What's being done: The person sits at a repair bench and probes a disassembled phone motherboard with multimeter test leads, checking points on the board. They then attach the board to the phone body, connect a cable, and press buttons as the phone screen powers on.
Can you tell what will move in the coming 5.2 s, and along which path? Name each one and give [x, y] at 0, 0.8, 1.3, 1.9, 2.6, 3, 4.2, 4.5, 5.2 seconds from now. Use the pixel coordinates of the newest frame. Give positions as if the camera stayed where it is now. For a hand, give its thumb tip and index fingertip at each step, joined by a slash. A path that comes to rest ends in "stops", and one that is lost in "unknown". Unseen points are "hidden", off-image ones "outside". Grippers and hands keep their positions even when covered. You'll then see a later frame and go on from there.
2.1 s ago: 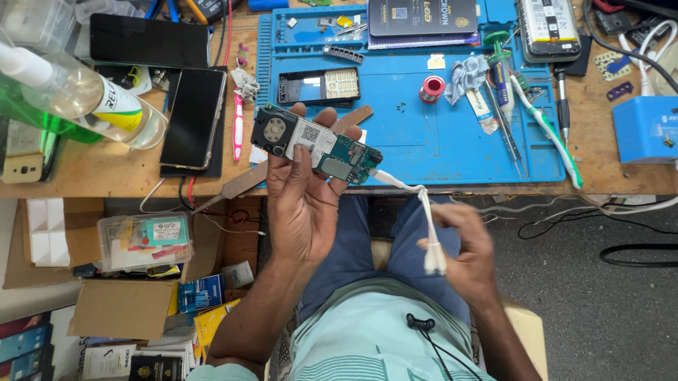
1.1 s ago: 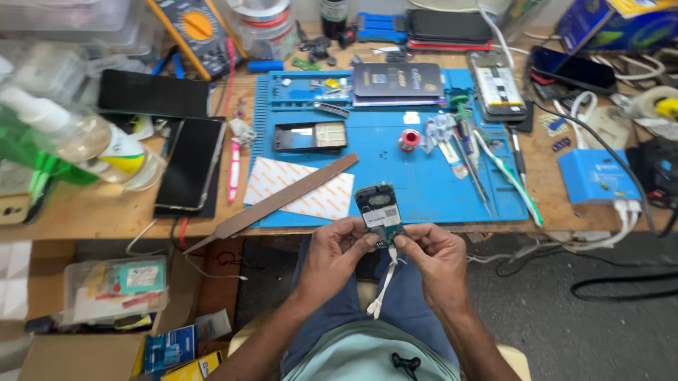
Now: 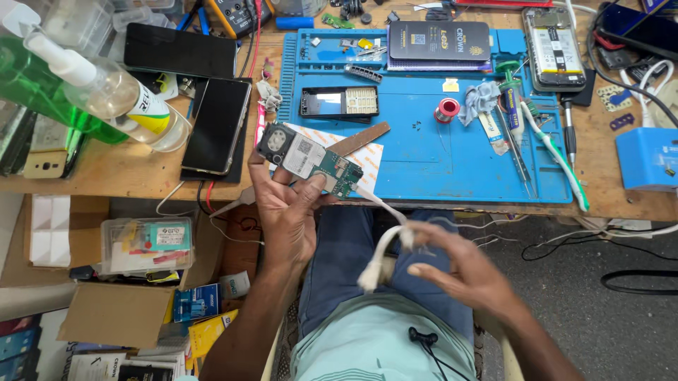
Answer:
green phone motherboard: [308, 160] [397, 164] [407, 158] [407, 158] [400, 144] stops
white multi-head charging cable: [406, 231] [439, 43] [429, 44] [409, 50] [423, 55] stops
long rusty metal file: [331, 152] [331, 152] [296, 189] [292, 189] [286, 170] stops
red-lead multimeter probe: hidden hidden hidden hidden hidden hidden [237, 247] [304, 260] [405, 283]
black-lead multimeter probe: hidden hidden hidden hidden hidden hidden hidden [310, 249] [416, 289]
left hand: [320, 178]/[264, 135] [393, 209]/[376, 154] [356, 168]/[369, 142] [322, 166]/[348, 136] [398, 195]/[415, 167] [235, 173]/[211, 141] [250, 254]/[235, 230] [318, 267]/[317, 242] [401, 270]/[390, 213]
right hand: [417, 266]/[413, 231] [441, 26]/[437, 20] [433, 35]/[431, 30] [415, 42]/[411, 36] [423, 136]/[424, 131] [405, 140]/[402, 123] [264, 223]/[262, 221] [301, 248]/[298, 238] [402, 270]/[392, 259]

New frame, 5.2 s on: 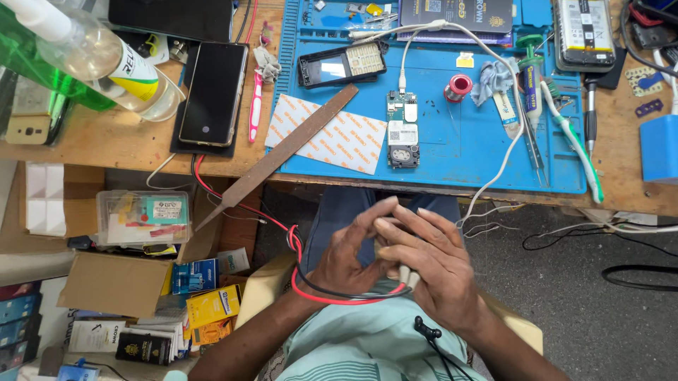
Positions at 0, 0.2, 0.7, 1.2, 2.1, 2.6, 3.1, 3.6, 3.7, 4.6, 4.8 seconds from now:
red-lead multimeter probe: [404, 272] [383, 245] [325, 99] [349, 81] [374, 78] [377, 75] [380, 76] [384, 74] stops
black-lead multimeter probe: [414, 278] [397, 262] [497, 129] [501, 103] [471, 85] stops
left hand: [399, 258]/[392, 197] [384, 217]/[377, 170] [351, 98]/[346, 90] [381, 88]/[376, 81] [404, 88]/[395, 84] [407, 83]/[397, 79] [406, 84]/[397, 77] [409, 85]/[399, 78] stops
right hand: [401, 258]/[392, 246] [395, 237]/[384, 220] [477, 113]/[484, 117] [481, 95]/[486, 90] [437, 83]/[432, 85] [439, 80]/[434, 82] stops

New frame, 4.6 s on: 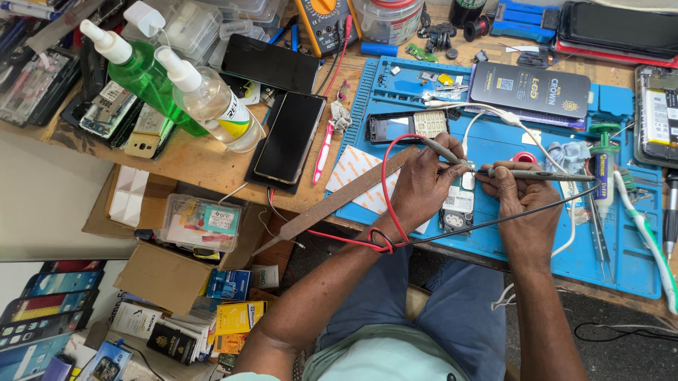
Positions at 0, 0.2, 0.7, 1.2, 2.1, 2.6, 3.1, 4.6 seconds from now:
red-lead multimeter probe: [445, 151] [445, 151] [444, 151] [445, 151] [446, 152] [447, 151] [427, 148] [437, 161]
black-lead multimeter probe: [536, 175] [536, 174] [536, 174] [536, 174] [537, 176] [538, 175] [530, 183] [520, 179]
left hand: [468, 165]/[459, 157] [469, 165]/[459, 155] [468, 165]/[459, 158] [470, 165]/[459, 157] [472, 167]/[459, 157] [470, 166]/[459, 157] [456, 156]/[450, 148] [463, 161]/[457, 152]

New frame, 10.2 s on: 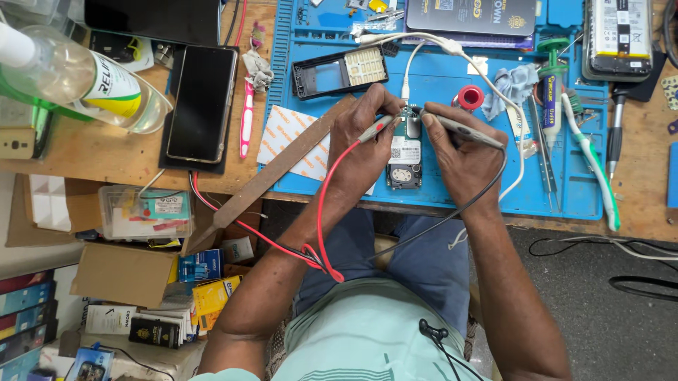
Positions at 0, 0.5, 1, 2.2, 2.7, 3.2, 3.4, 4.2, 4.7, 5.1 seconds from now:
red-lead multimeter probe: [376, 128] [376, 129] [376, 128] [358, 132] [360, 134] [391, 130] [393, 127] [387, 105] stops
black-lead multimeter probe: [464, 130] [461, 130] [460, 130] [425, 135] [419, 135] [463, 129] [461, 132] [470, 133] [485, 126] [483, 126]
left hand: [397, 120]/[391, 109] [400, 119]/[394, 112] [400, 117]/[393, 111] [393, 128]/[382, 127] [390, 130]/[389, 122] [410, 122]/[406, 118] [406, 120]/[401, 115] [414, 110]/[409, 102] stops
right hand: [426, 118]/[429, 104] [422, 122]/[426, 108] [421, 122]/[424, 107] [411, 133]/[416, 115] [413, 134]/[416, 119] [431, 123]/[435, 112] [430, 122]/[431, 108] [436, 120]/[439, 110] [451, 113]/[450, 106] [447, 114]/[447, 109]

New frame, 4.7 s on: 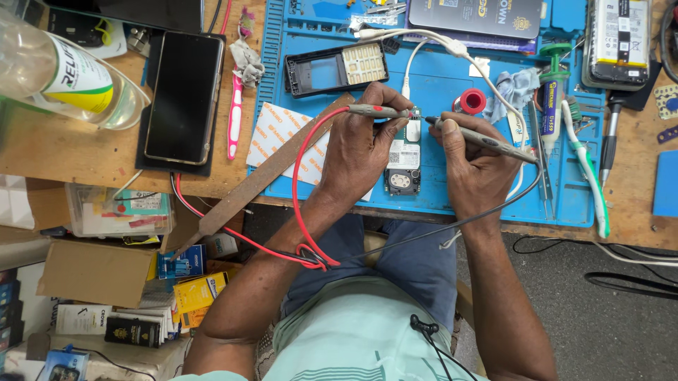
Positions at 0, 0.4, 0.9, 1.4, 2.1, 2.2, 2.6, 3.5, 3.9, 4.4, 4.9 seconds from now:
black-lead multimeter probe: [483, 140] [481, 139] [481, 140] [482, 140] [470, 138] [468, 138] stops
right hand: [447, 123]/[446, 115] [443, 124]/[442, 118] [442, 124]/[440, 118] [444, 123]/[443, 119] [427, 124]/[429, 114] stops

